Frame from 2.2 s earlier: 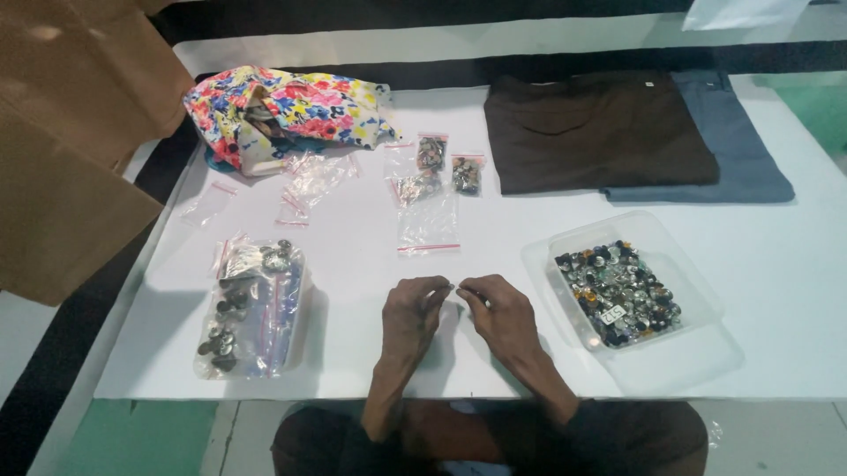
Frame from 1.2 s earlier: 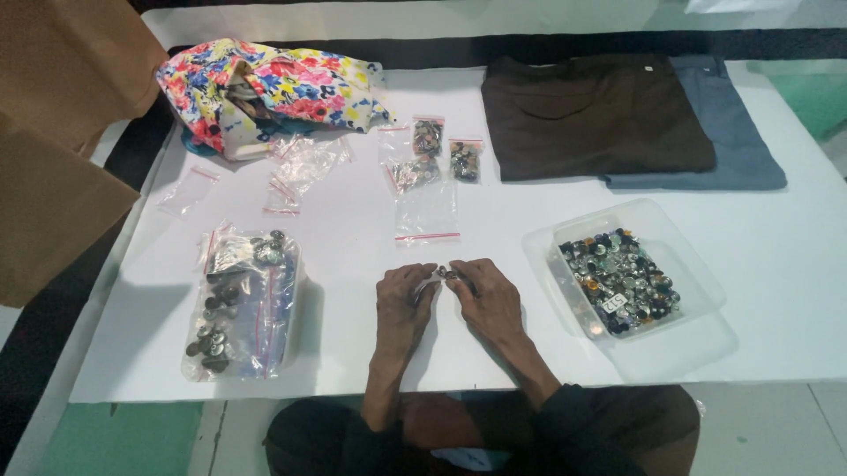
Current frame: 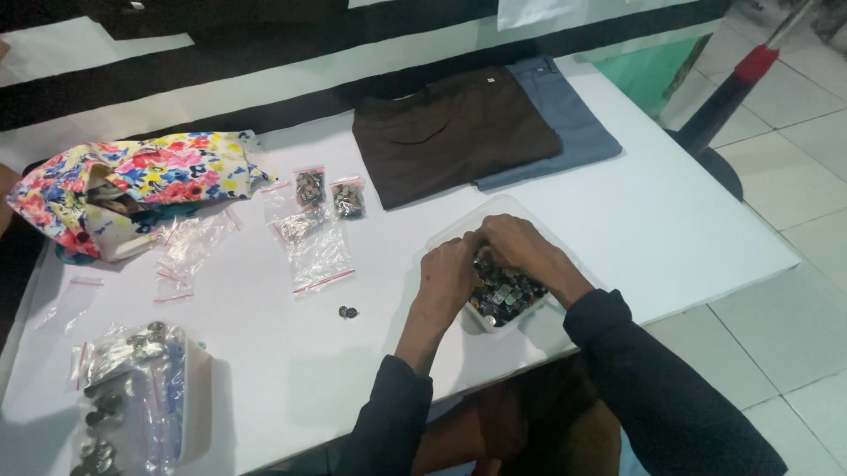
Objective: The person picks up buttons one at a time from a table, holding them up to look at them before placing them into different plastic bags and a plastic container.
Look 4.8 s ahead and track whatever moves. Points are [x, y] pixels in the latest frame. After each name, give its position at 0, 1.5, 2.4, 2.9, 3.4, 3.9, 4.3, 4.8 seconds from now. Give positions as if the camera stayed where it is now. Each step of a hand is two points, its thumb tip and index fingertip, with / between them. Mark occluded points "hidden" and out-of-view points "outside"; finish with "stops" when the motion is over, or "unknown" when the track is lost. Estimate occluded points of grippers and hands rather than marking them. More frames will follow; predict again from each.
dark round metallic button: hidden hidden hidden [449, 247] [341, 327] stops
dark round metallic button: hidden hidden hidden [455, 247] [357, 326] stops
left hand: [466, 264]/[477, 249] [461, 254]/[468, 244] [458, 249]/[462, 238] [448, 251]/[449, 243] [332, 332]/[330, 328] [340, 330]/[336, 319] [347, 332]/[333, 316] [426, 298]/[427, 290]
right hand: [482, 246]/[481, 246] [488, 241]/[480, 242] [484, 250]/[476, 246] [462, 248]/[453, 238] [362, 325]/[357, 318] [354, 324]/[357, 307] [359, 325]/[364, 301] [491, 266]/[483, 260]

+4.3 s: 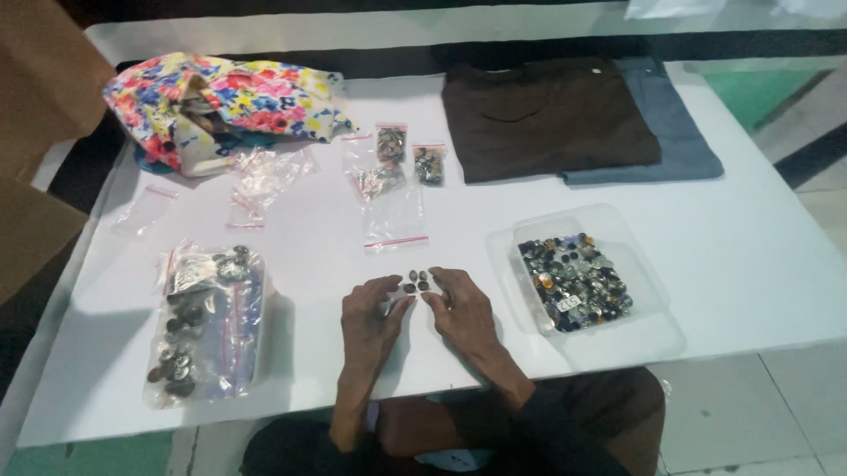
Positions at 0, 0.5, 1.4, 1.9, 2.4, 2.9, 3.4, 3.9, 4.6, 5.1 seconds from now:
dark round metallic button: hidden hidden hidden hidden [554, 243] [537, 272] [411, 300] [408, 298] [410, 297] [416, 298]
dark round metallic button: hidden hidden hidden [577, 248] [571, 246] [544, 275] [420, 300] [422, 295] [423, 296] [431, 296]
left hand: [412, 297]/[401, 279] [509, 281]/[513, 274] [542, 275]/[542, 265] [540, 256]/[550, 252] [556, 244]/[559, 237] [537, 285]/[544, 271] [409, 302]/[410, 296] [409, 305]/[402, 294] [413, 307]/[401, 292] [539, 288]/[543, 279]
right hand: [424, 294]/[432, 270] [574, 264]/[564, 256] [579, 256]/[573, 250] [581, 254]/[573, 240] [583, 252]/[576, 242] [551, 279]/[550, 265] [427, 303]/[425, 296] [424, 297]/[426, 286] [433, 301]/[430, 285] [574, 272]/[567, 265]

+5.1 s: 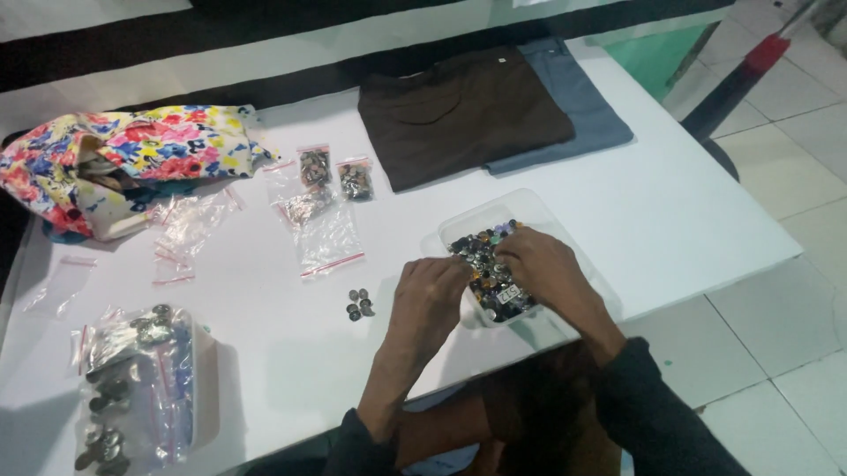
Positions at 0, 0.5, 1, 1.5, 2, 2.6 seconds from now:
left hand: [468, 281]/[471, 272] [474, 258]/[486, 239] [475, 255]/[485, 235] [479, 256]/[487, 236] [482, 254]/[488, 245] [486, 250]/[490, 243]
right hand: [503, 258]/[497, 252] [493, 252]/[491, 249] [506, 233]/[497, 230] [505, 243]/[500, 245] [501, 247]/[495, 243] [501, 247]/[499, 237]

